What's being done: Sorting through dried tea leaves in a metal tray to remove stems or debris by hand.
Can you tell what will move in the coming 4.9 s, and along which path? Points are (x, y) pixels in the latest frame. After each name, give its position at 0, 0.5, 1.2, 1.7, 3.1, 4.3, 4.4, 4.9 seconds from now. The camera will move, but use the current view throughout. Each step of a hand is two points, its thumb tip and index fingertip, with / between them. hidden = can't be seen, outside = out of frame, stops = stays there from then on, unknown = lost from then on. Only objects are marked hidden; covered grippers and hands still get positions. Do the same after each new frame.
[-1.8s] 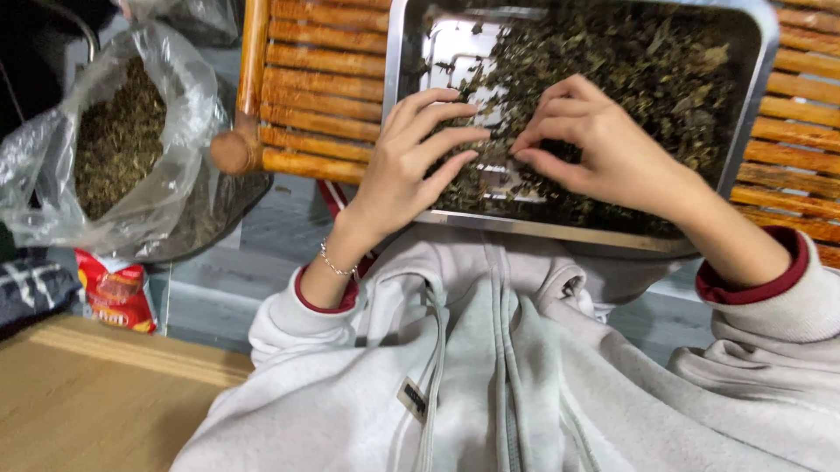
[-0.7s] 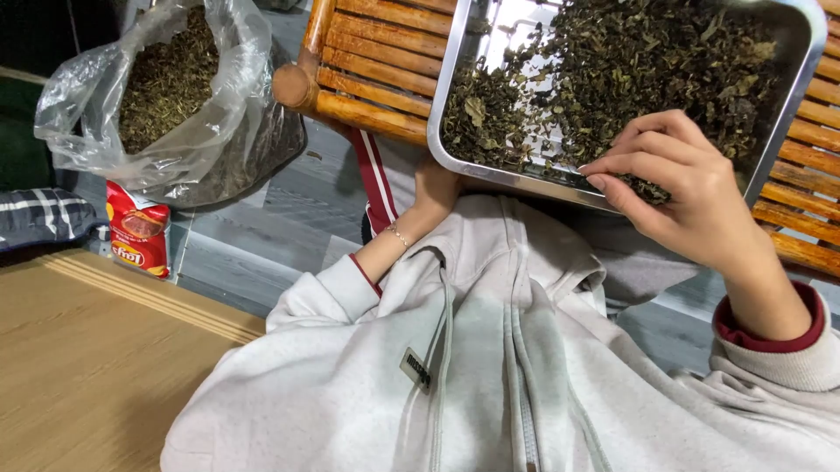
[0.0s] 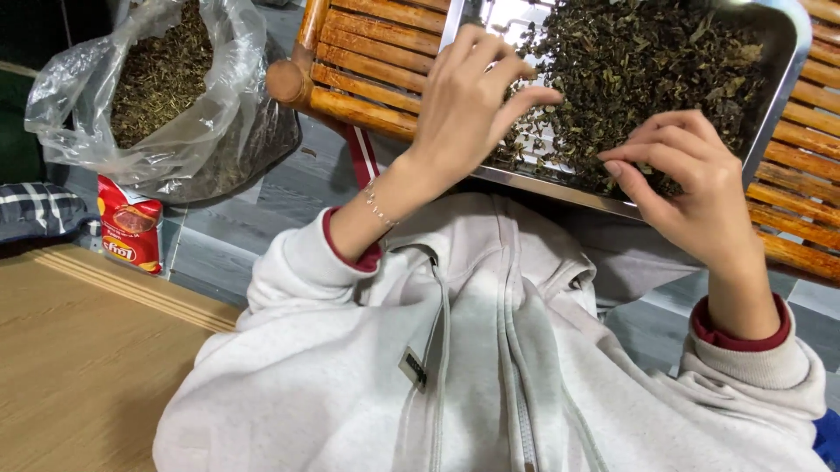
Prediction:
left hand: (557, 102)/(524, 78) (458, 217)/(450, 216) (438, 205)/(437, 205) (437, 199)/(438, 200) (538, 103)/(542, 100) (502, 66)/(517, 45) (495, 66)/(517, 46) (502, 100)/(504, 89)
right hand: (609, 164)/(602, 157) (505, 256)/(497, 255) (450, 181)/(455, 170) (462, 203)/(466, 186) (556, 118)/(561, 119) outside (579, 38)/(574, 38) (548, 93)/(546, 85)

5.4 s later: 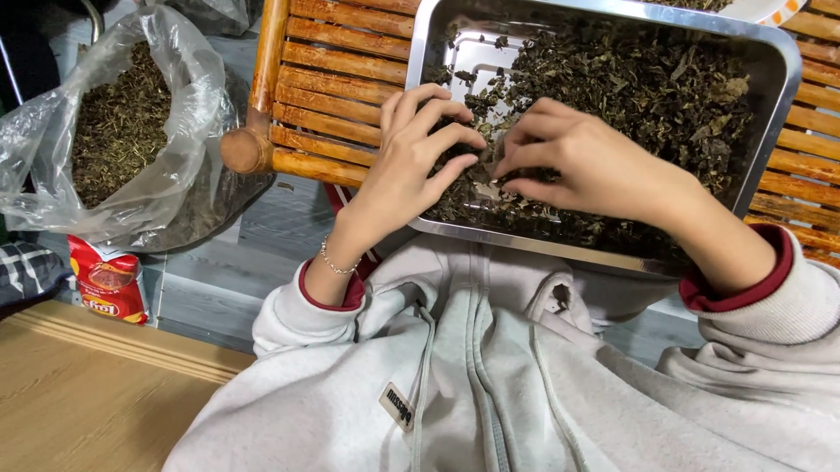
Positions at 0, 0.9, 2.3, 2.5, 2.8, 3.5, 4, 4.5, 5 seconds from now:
left hand: (479, 157)/(477, 145) (454, 166)/(462, 173) (448, 169)/(463, 185) (443, 176)/(452, 199) (440, 173)/(445, 196) (452, 149)/(475, 131) (432, 135)/(453, 117) (432, 138)/(453, 112) (436, 148)/(468, 136)
right hand: (508, 195)/(497, 176) (485, 201)/(472, 184) (502, 223)/(490, 206) (518, 209)/(515, 194) (488, 178)/(474, 160) (504, 156)/(501, 144) (513, 141)/(489, 131) (505, 134)/(472, 124) (494, 128)/(498, 109)

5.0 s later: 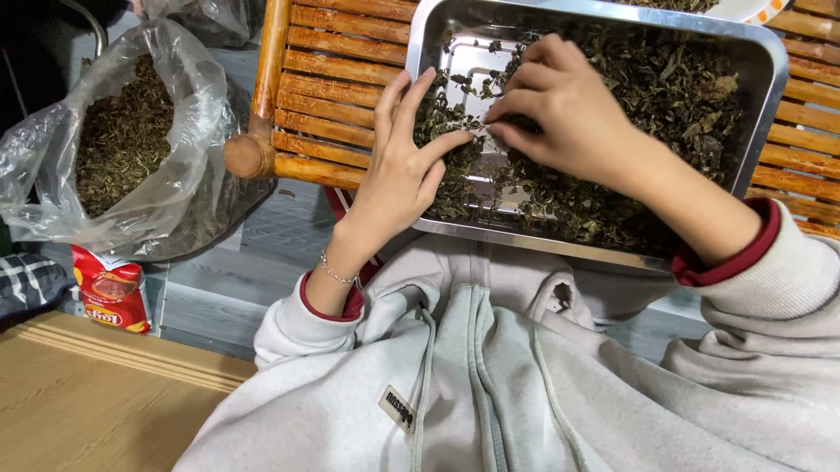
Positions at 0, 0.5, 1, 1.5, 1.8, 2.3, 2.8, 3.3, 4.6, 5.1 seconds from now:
small dried tea leaf with stem: hidden hidden hidden hidden (455, 134) (493, 138) (495, 138) hidden hidden hidden
left hand: (435, 148)/(466, 136) (440, 145)/(462, 133) (453, 156)/(464, 153) (448, 151)/(454, 153) (448, 153)/(454, 154) (475, 143)/(476, 125) (489, 140)/(491, 135) (480, 136)/(479, 132) (459, 153)/(463, 125) (433, 122)/(437, 113)
right hand: (491, 128)/(494, 109) (488, 129)/(500, 114) (555, 15)/(552, 18) (456, 130)/(466, 113) (457, 130)/(469, 125) (497, 140)/(498, 136) (500, 139)/(497, 144) (520, 126)/(516, 122) (532, 86)/(530, 68) (453, 151)/(449, 113)

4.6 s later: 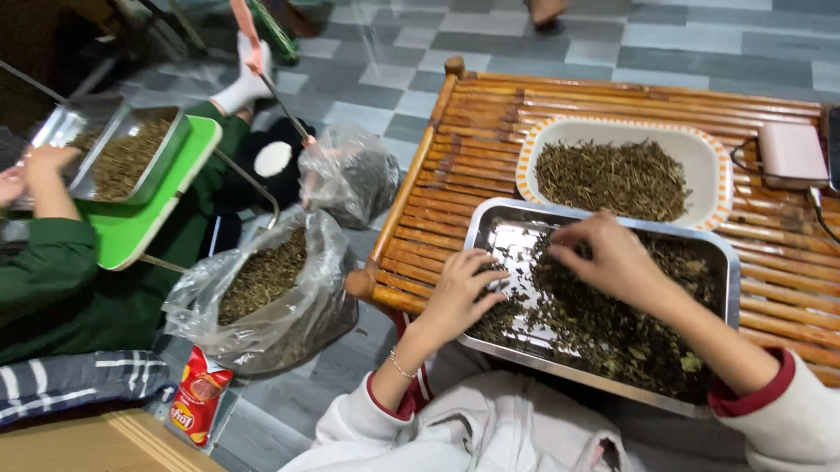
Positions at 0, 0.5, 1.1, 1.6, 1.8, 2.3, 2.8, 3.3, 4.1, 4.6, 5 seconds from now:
left hand: (504, 299)/(507, 280) (486, 274)/(489, 269) (484, 276)/(486, 248) (501, 287)/(504, 267) (502, 288)/(504, 270) (502, 287)/(504, 277) (511, 300)/(510, 294) (496, 285)/(500, 279) (503, 286)/(505, 285) (497, 280)/(498, 294) (495, 279)/(496, 295)
right hand: (551, 255)/(549, 246) (500, 297)/(498, 273) (485, 295)/(478, 263) (519, 302)/(500, 276) (520, 303)/(504, 279) (517, 301)/(507, 284) (535, 306)/(531, 301) (548, 306)/(544, 298) (526, 288)/(528, 278) (520, 295)/(519, 284) (522, 298)/(517, 283)

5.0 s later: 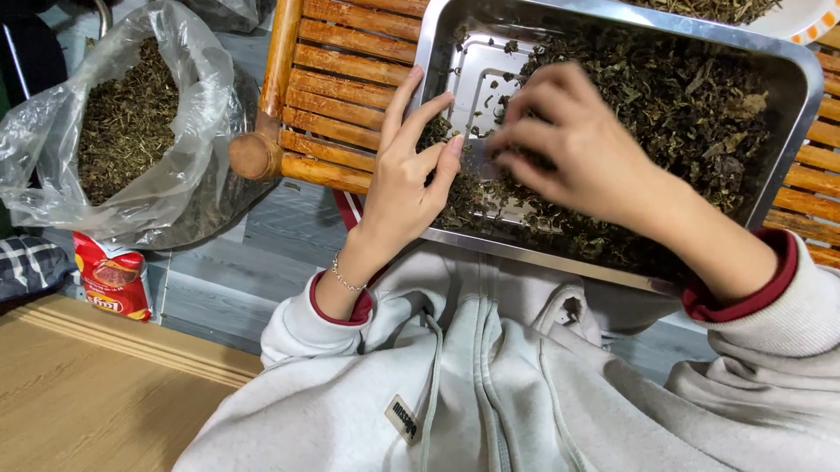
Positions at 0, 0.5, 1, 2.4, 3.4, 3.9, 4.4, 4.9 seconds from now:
left hand: (460, 141)/(459, 158) (462, 144)/(458, 157) (461, 143)/(455, 158) (454, 143)/(467, 126) (444, 140)/(470, 114) (448, 143)/(466, 107) (444, 143)/(466, 97) (449, 208)/(450, 133)
right hand: (498, 162)/(492, 139) (487, 189)/(489, 174) (483, 208)/(487, 189) (575, 61)/(564, 63) (472, 221)/(464, 203) (480, 155)/(462, 139) (494, 183)/(474, 166) (511, 182)/(487, 165)

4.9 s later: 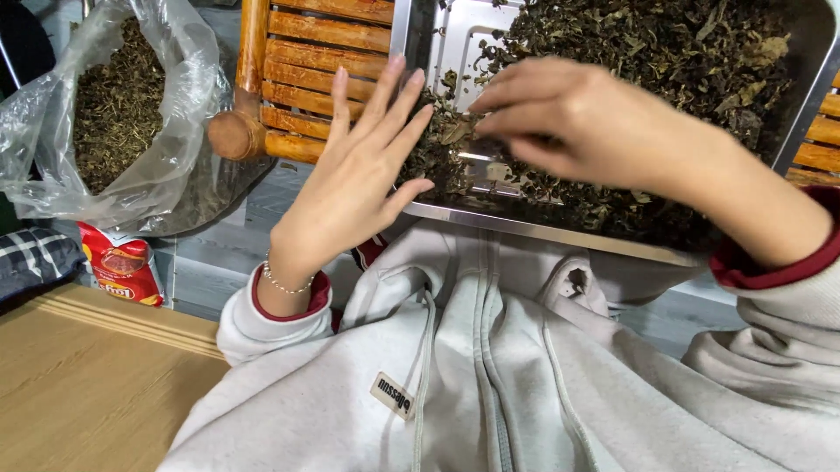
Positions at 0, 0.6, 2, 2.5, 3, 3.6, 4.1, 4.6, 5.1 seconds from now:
left hand: (439, 182)/(435, 101) (456, 185)/(458, 116) (471, 138)/(466, 101) (437, 117)/(452, 87) (453, 151)/(453, 159) (447, 146)/(458, 142) (444, 143)/(456, 136) (442, 145)/(453, 137) (434, 139)/(442, 134)
right hand: (500, 151)/(474, 134) (489, 160)/(466, 141) (503, 88)/(501, 76) (496, 83)/(490, 72) (488, 99)/(491, 86) (488, 133)/(486, 117) (468, 136)/(484, 120) unknown

